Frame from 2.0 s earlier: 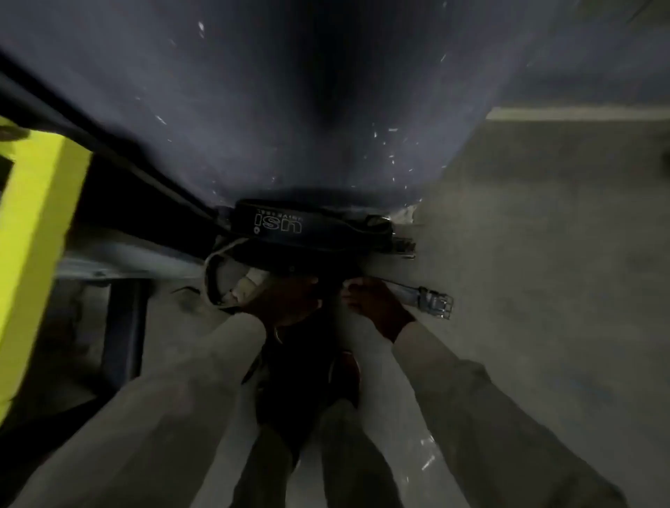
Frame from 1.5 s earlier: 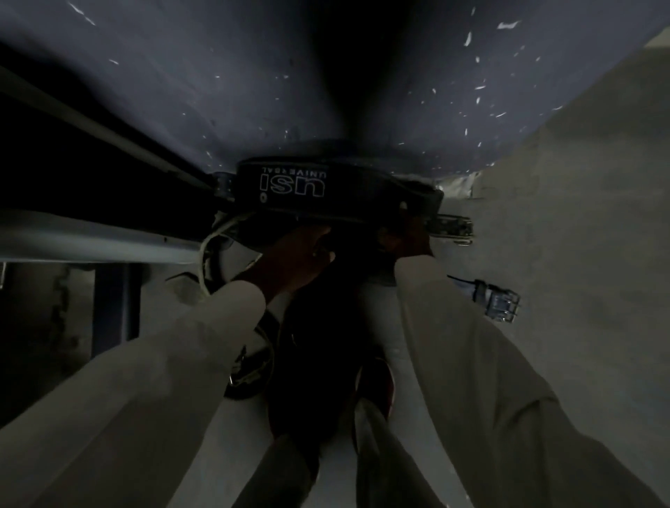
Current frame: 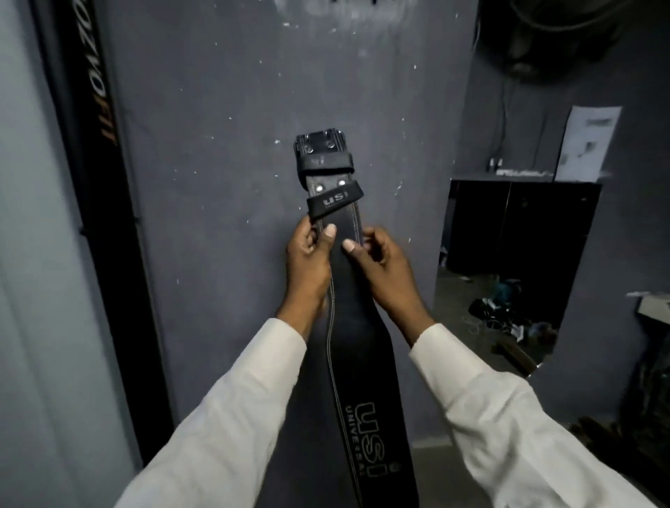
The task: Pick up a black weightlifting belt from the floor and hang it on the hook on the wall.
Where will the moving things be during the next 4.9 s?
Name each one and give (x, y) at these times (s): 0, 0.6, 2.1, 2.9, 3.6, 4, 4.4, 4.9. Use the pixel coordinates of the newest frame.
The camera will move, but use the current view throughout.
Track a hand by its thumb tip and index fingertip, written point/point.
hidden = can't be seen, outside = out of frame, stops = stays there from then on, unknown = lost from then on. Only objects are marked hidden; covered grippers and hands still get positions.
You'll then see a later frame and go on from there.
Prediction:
black USI leather weightlifting belt: (366, 419) (354, 336) (346, 308) (331, 304) (337, 295) (337, 343) (343, 409) (326, 430)
left hand: (334, 228)/(335, 218) (339, 176)/(330, 157) (343, 161)/(335, 139) (333, 258)/(334, 246) (318, 329)/(300, 342) (312, 159)/(345, 185) (334, 198)/(331, 193) (324, 193)/(307, 174)
right hand: (350, 242)/(349, 241) (358, 211)/(360, 218) (375, 289)/(369, 289) (360, 170)/(357, 166) (358, 166)/(355, 158) (346, 215)/(341, 206) (369, 181)/(354, 195) (345, 206)/(343, 172)

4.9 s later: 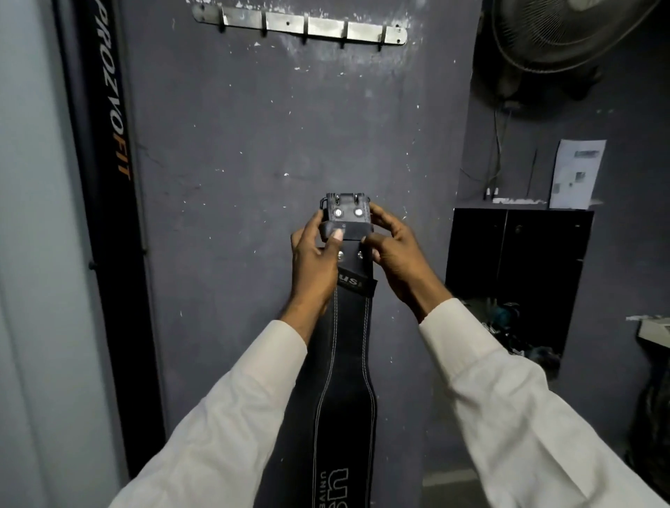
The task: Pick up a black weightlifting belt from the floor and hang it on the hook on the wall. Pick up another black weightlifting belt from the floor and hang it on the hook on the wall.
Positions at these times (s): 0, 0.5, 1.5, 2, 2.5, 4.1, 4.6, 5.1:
black USI leather weightlifting belt: (343, 477) (354, 348) (378, 261) (377, 275) (375, 274) (370, 284) stops
left hand: (340, 227)/(321, 207) (356, 182)/(341, 151) (376, 130)/(377, 108) (371, 209)/(364, 189) (370, 242)/(361, 225) (351, 480)/(345, 479) outside outside
right hand: (360, 239)/(357, 206) (368, 175)/(382, 151) (381, 125)/(385, 117) (379, 199)/(388, 190) (376, 243)/(379, 239) (372, 470)/(376, 476) outside outside

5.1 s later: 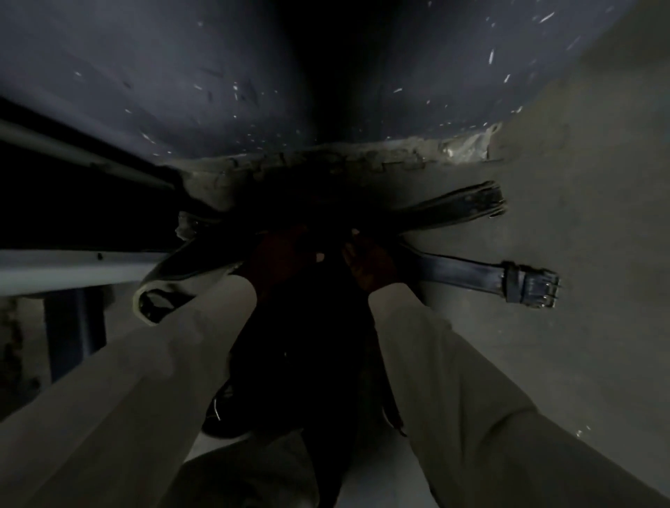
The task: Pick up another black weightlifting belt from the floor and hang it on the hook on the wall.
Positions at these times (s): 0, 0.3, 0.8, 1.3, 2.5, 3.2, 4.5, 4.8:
wide black belt with red logo: (314, 225) (321, 135) hidden hidden hidden hidden hidden hidden
left hand: (315, 256)/(309, 233) (384, 142)/(337, 78) unknown
right hand: (367, 248)/(362, 245) (404, 209)/(404, 175) unknown

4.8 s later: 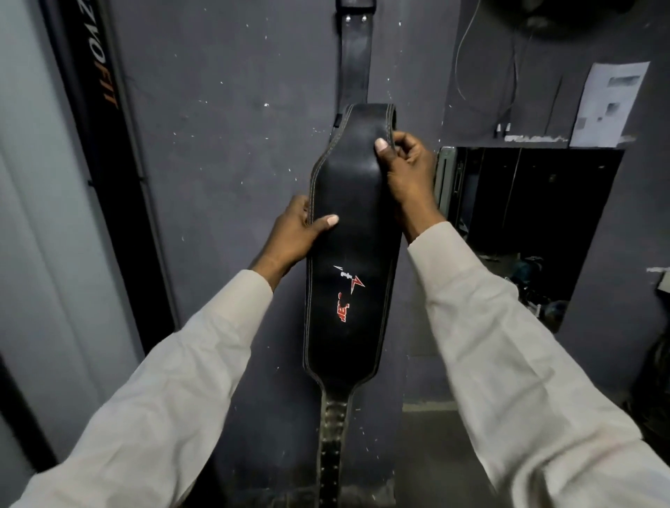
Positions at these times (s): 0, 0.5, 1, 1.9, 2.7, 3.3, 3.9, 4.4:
wide black belt with red logo: (351, 267) (347, 267) (332, 310) (323, 343) (322, 216) (327, 218) (325, 221) (330, 215)
left hand: (336, 219)/(322, 207) (309, 316)/(298, 311) (331, 166)/(327, 169) (276, 141)/(289, 137) outside (321, 21)/outside (309, 130)/(300, 115) (306, 188)/(306, 182)
right hand: (374, 150)/(376, 144) (369, 148)/(371, 144) (353, 164)/(342, 174) (302, 161)/(314, 129) outside (327, 20)/outside (329, 123)/(339, 129) (319, 166)/(340, 163)

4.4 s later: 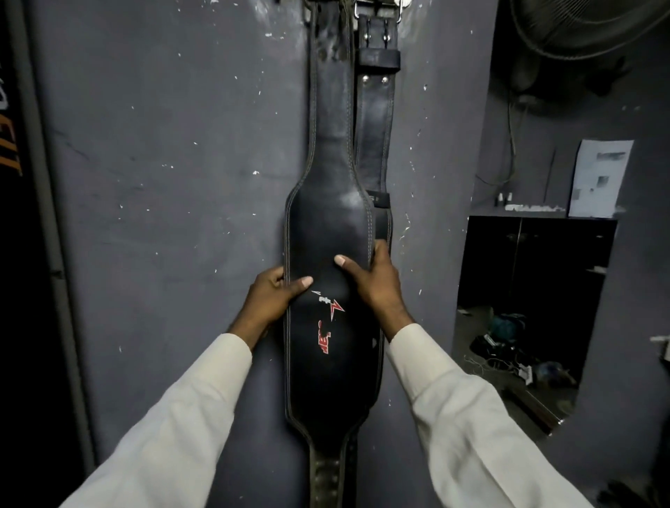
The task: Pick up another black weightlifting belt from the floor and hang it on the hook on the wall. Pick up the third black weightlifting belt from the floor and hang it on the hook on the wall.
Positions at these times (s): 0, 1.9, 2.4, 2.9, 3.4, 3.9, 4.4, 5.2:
wide black belt with red logo: (331, 304) hidden hidden (488, 287) stops

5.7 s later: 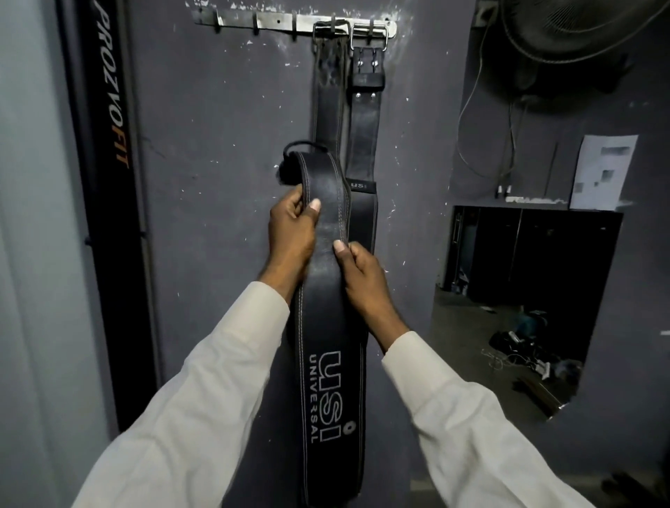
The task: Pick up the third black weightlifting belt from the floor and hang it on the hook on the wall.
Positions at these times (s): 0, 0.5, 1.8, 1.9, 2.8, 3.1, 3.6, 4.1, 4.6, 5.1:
black USI leather weightlifting belt: (333, 377) (331, 352) (304, 327) (302, 326) (275, 289) (299, 308) (303, 391) (325, 462) (276, 473) (257, 388)
left hand: (318, 204)/(322, 186) (303, 190)/(309, 179) (284, 325)/(275, 334) (281, 348)/(268, 352) (269, 274)/(259, 260) (297, 300)/(291, 282) (221, 268)/(269, 291) (293, 307)/(299, 297) (274, 267)/(263, 254) (263, 217)/(257, 199)
right hand: (335, 241)/(341, 264) (338, 281)/(336, 285) (318, 230)/(315, 227) (316, 227)/(313, 226) (309, 360)/(308, 360) (317, 323)/(297, 331) (302, 307)/(297, 290) (309, 277)/(305, 273) (311, 261)/(301, 274) (295, 206)/(298, 193)

